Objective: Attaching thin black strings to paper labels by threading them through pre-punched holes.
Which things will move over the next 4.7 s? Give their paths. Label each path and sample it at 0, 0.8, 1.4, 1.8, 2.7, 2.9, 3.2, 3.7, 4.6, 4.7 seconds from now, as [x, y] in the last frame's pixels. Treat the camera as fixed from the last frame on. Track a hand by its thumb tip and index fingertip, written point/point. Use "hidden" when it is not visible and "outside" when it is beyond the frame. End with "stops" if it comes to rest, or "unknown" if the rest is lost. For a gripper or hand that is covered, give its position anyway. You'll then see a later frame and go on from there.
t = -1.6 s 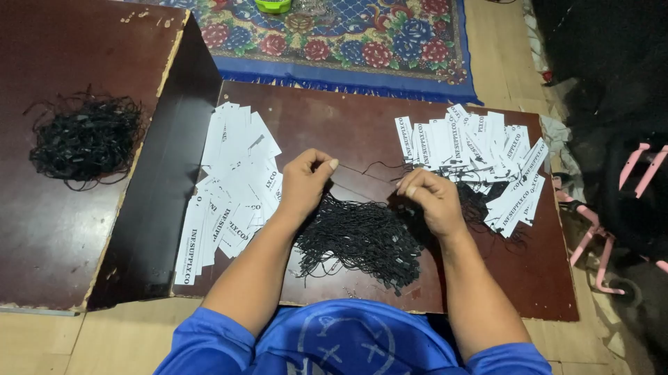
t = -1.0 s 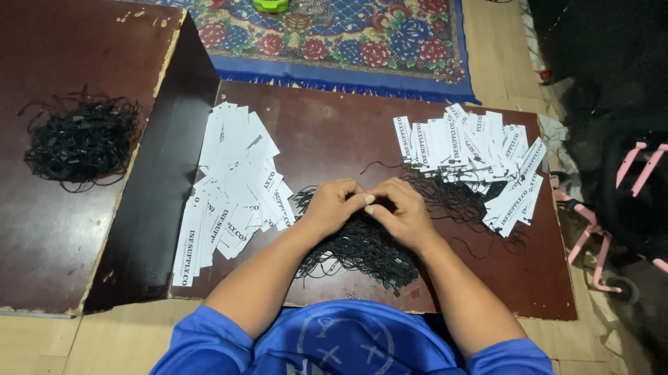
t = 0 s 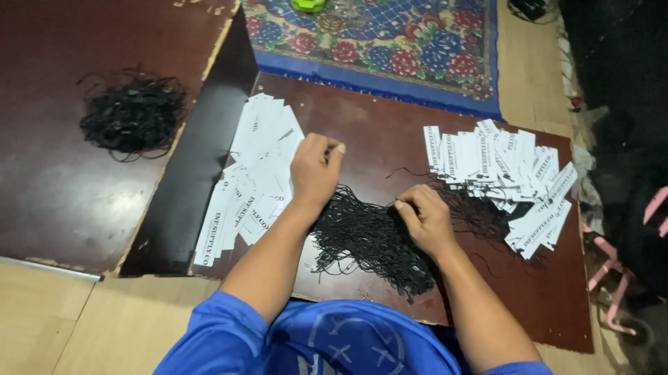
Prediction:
white printed paper label: hidden hidden hidden hidden [265, 122] [266, 108] [326, 121] [388, 191] [384, 183] [387, 183]
left hand: [342, 148]/[337, 149] [272, 190]/[259, 176] [259, 184]/[251, 174] [262, 189]/[256, 180] [280, 141]/[254, 131] [282, 126]/[262, 120] [320, 139]/[327, 126] [374, 198]/[387, 185] [382, 194]/[389, 160] [384, 192]/[391, 162]
right hand: [397, 200]/[398, 204] [397, 201]/[400, 204] [399, 201]/[401, 204] [399, 198]/[402, 203] [400, 199]/[403, 203] [398, 200]/[400, 203] [400, 195]/[400, 199] [406, 175]/[405, 175] [401, 186]/[400, 186] [402, 184]/[401, 186]

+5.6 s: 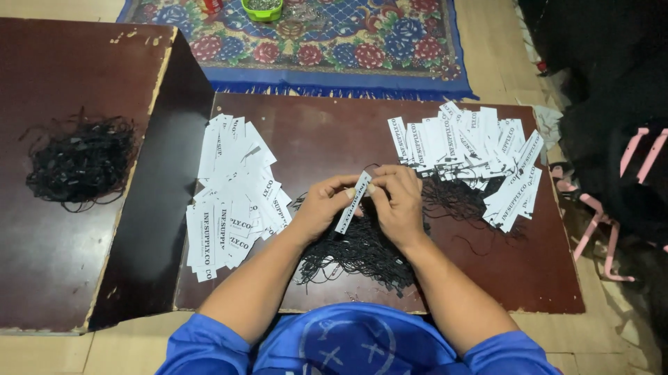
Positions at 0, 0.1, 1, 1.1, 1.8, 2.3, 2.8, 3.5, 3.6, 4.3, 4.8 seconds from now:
white printed paper label: [353, 202] [353, 203] [351, 213] [350, 215] [343, 222] [346, 226] [353, 226] stops
left hand: [355, 191]/[363, 177] [355, 193]/[362, 178] [357, 195]/[363, 185] [355, 191]/[363, 186] [356, 192]/[354, 195] stops
right hand: [372, 184]/[373, 188] [371, 182]/[371, 187] [364, 190]/[367, 194] [363, 191]/[366, 196] [357, 198]/[363, 201] stops

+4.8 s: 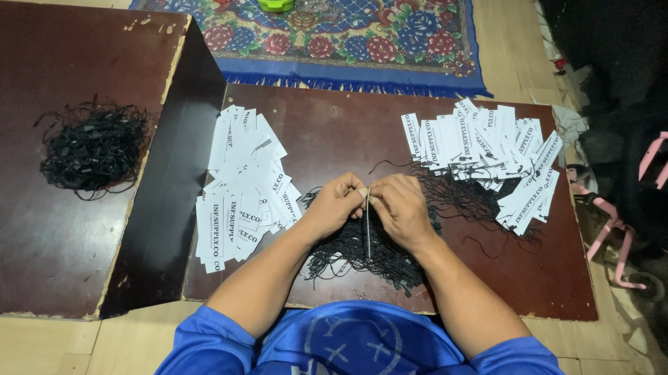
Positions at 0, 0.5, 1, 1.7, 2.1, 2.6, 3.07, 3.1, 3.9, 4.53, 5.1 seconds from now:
thin black string: hidden hidden hidden [361, 187] [350, 177] [355, 171] [372, 186] [374, 186] [461, 184] hidden hidden
white printed paper label: [368, 224] [369, 224] [368, 225] [356, 220] [367, 170] [410, 139] [439, 128] [441, 128] [480, 121] [480, 131] hidden
left hand: [366, 191]/[366, 195] [366, 191]/[366, 194] [365, 186]/[365, 194] [354, 180]/[355, 182] [319, 156]/[319, 161] [313, 151]/[309, 153] [336, 167]/[336, 167] [340, 170]/[340, 170] [351, 180]/[353, 173] [339, 169]/[342, 165] [346, 176]/[350, 173]
right hand: [370, 194]/[372, 197] [371, 193]/[373, 197] [371, 197]/[363, 186] [377, 197]/[375, 196] [386, 186]/[389, 188] [414, 166]/[416, 169] [440, 157]/[442, 157] [442, 156]/[445, 156] [490, 151]/[493, 143] [475, 151]/[475, 147] [387, 203]/[389, 202]

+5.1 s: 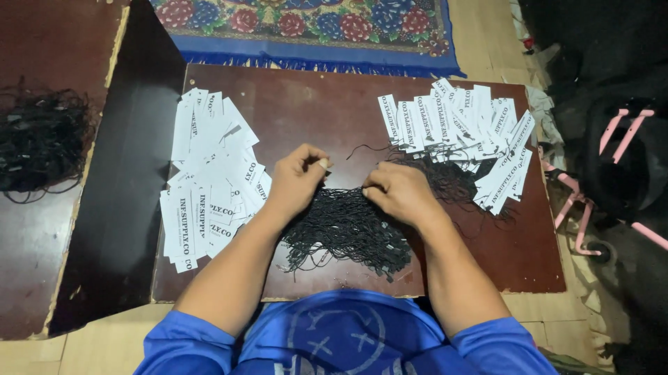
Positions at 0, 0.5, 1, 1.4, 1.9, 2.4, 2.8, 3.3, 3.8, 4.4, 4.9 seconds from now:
thin black string: hidden [361, 188] [354, 186] [372, 174] [366, 153] [341, 170] [345, 171] [346, 186] [346, 185] hidden hidden
left hand: [323, 163]/[327, 160] [343, 182]/[347, 170] [358, 203]/[363, 173] [351, 190]/[354, 190] [311, 160]/[312, 160] [303, 154]/[308, 143] [327, 167]/[335, 164] [341, 181]/[353, 169] [344, 179]/[345, 184] stops
right hand: [366, 190]/[368, 189] [373, 179]/[374, 181] [357, 184]/[353, 178] [396, 153]/[396, 146] [430, 141]/[436, 135] [384, 163]/[383, 156] [360, 176]/[355, 167] [347, 185]/[348, 188] stops

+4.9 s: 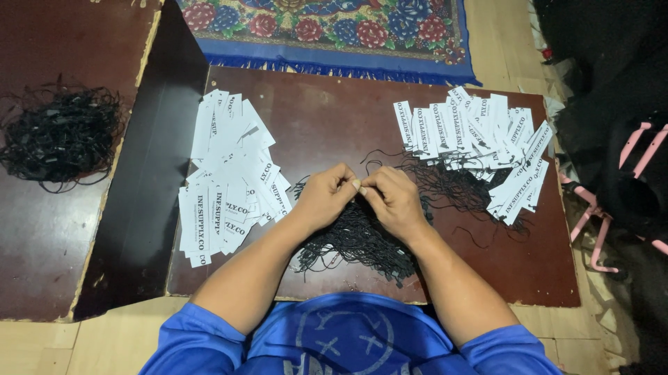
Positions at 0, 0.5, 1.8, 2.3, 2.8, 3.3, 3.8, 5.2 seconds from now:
white printed paper label: hidden hidden hidden [241, 112] [272, 133] [346, 184] [356, 160] [355, 193]
left hand: [355, 183]/[355, 188] [355, 184]/[354, 190] [240, 140]/[225, 139] [247, 115]/[229, 106] [261, 122]/[268, 126] [339, 186]/[343, 175] [349, 179]/[349, 147] [360, 185]/[372, 166]
right hand: [362, 186]/[361, 188] [361, 188]/[362, 188] [365, 183]/[367, 187] [364, 183]/[367, 186] [365, 183]/[367, 188] [359, 192]/[361, 193] [377, 176]/[377, 176] [376, 174]/[374, 179]

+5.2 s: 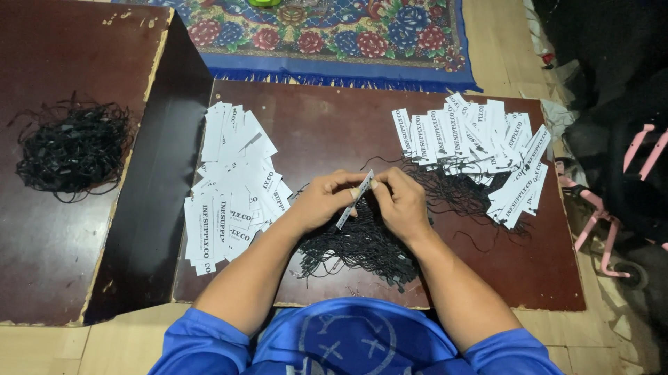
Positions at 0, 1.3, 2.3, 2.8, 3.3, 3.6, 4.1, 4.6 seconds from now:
thin black string: hidden hidden hidden hidden [348, 190] [331, 165] [397, 181] hidden
white printed paper label: [355, 199] [349, 217] [346, 217] [345, 216] [353, 183] [377, 160] [338, 160] [338, 160]
left hand: [358, 191]/[370, 173] [357, 190]/[358, 192] [356, 190]/[357, 194] [355, 190]/[355, 195] [324, 160]/[325, 161] [274, 138]/[273, 140] [298, 147]/[294, 148] [352, 198]/[350, 186]
right hand: [374, 181]/[373, 185] [362, 192]/[363, 196] [360, 194]/[354, 186] [362, 195]/[356, 189] [372, 188]/[371, 190] [379, 178]/[380, 178] [419, 156]/[419, 156] [380, 191]/[351, 184]

